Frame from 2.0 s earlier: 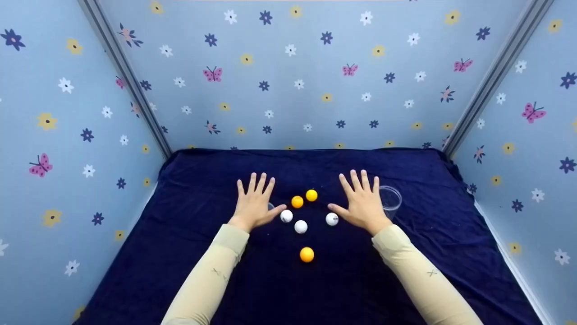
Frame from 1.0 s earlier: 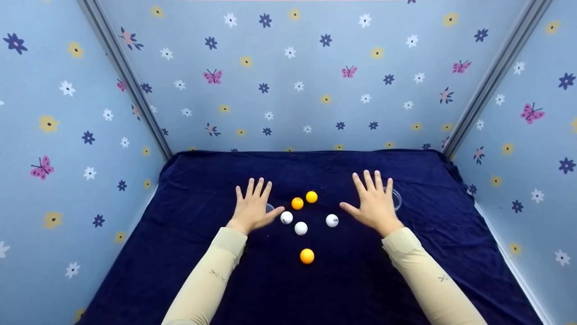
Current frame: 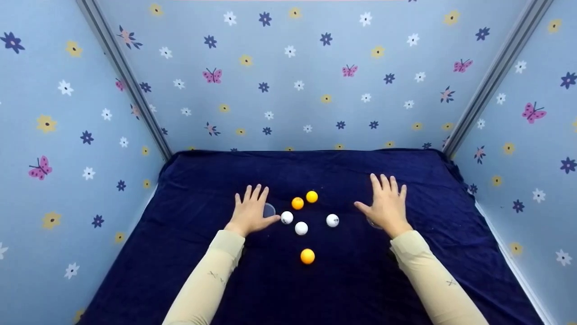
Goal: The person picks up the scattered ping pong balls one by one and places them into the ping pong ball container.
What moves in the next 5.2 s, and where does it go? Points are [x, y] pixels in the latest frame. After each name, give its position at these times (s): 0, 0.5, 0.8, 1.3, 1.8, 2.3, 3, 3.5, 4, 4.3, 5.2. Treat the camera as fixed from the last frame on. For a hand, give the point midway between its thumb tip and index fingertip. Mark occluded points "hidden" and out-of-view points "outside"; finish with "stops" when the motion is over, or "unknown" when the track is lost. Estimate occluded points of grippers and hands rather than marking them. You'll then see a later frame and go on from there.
clear plastic cylindrical container: [382, 209] [382, 209] [382, 209] [382, 209] [382, 209] [382, 207] [381, 207] [382, 207] [381, 203] [381, 201] [373, 198]
left hand: [267, 197] [265, 199] [265, 201] [266, 204] [264, 205] [260, 205] [260, 210] stops
right hand: [357, 184] [364, 185] [368, 186] [371, 186] [376, 188] [378, 190] [380, 192] [381, 191] [380, 188] [379, 186] [371, 185]

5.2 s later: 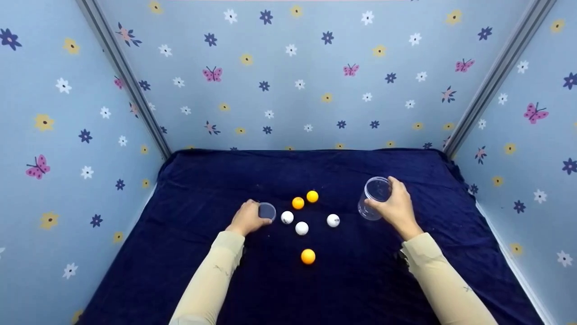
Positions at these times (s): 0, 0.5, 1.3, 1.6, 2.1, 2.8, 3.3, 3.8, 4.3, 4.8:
clear plastic cylindrical container: [374, 199] [367, 200] [354, 206] [350, 210] [344, 216] [338, 228] [336, 239] [336, 243] stops
right hand: [372, 185] [363, 187] [350, 194] [344, 197] [338, 204] [331, 218] [330, 227] [329, 231] stops

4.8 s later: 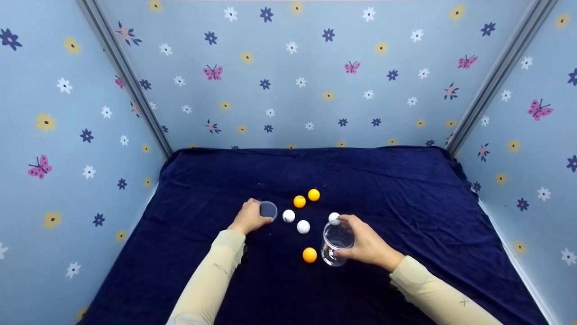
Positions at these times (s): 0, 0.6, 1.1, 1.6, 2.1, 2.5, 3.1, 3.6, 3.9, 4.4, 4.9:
orange ping pong ball: [309, 255] [309, 255] [309, 255] [309, 255] [309, 255] [309, 255] [309, 255] [309, 255] [310, 254] [309, 249] [309, 232]
left hand: [262, 208] [268, 205] [276, 213] [281, 222] [291, 236] [297, 242] [300, 246] [303, 250] [304, 253] [302, 248] [303, 230]

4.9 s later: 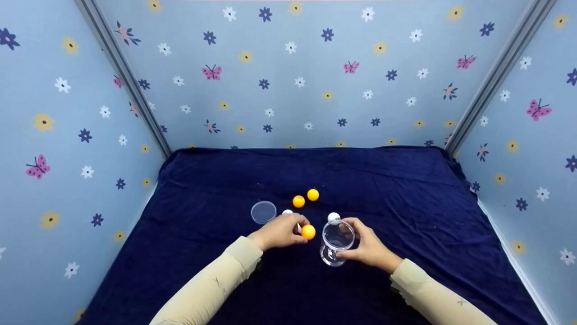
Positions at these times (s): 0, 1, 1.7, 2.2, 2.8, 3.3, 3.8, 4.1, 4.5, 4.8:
orange ping pong ball: [308, 232] [317, 217] [328, 224] [331, 230] [330, 233] [332, 234] [332, 234] [332, 234] [328, 249] [328, 249]
left hand: [302, 231] [311, 215] [321, 222] [323, 228] [324, 230] [325, 232] [326, 231] [326, 231] [325, 231] [323, 226]

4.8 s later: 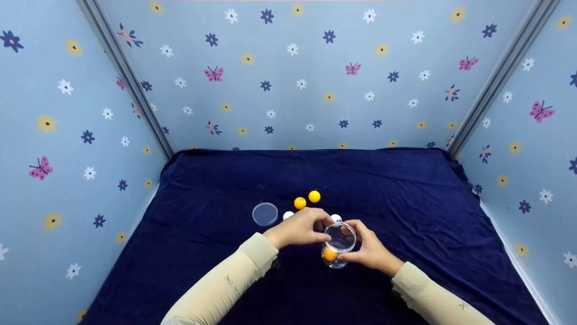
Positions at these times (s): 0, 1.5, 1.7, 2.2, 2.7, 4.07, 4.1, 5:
left hand: [325, 228] [294, 220] [293, 221] [295, 223] [297, 222] [300, 226] [300, 226] [301, 222]

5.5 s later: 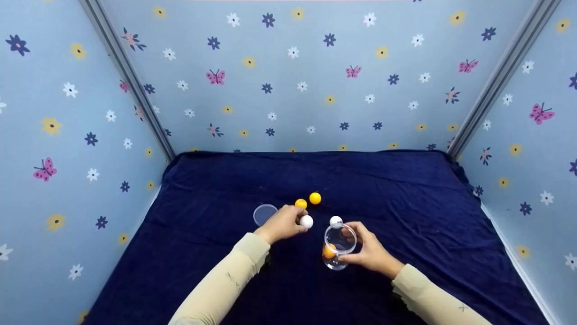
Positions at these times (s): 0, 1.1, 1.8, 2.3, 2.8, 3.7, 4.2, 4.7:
white ping pong ball: [307, 221] [311, 218] [319, 219] [325, 221] [330, 225] [334, 234] [335, 236] [342, 252]
left hand: [301, 220] [306, 216] [313, 217] [319, 221] [323, 224] [329, 231] stops

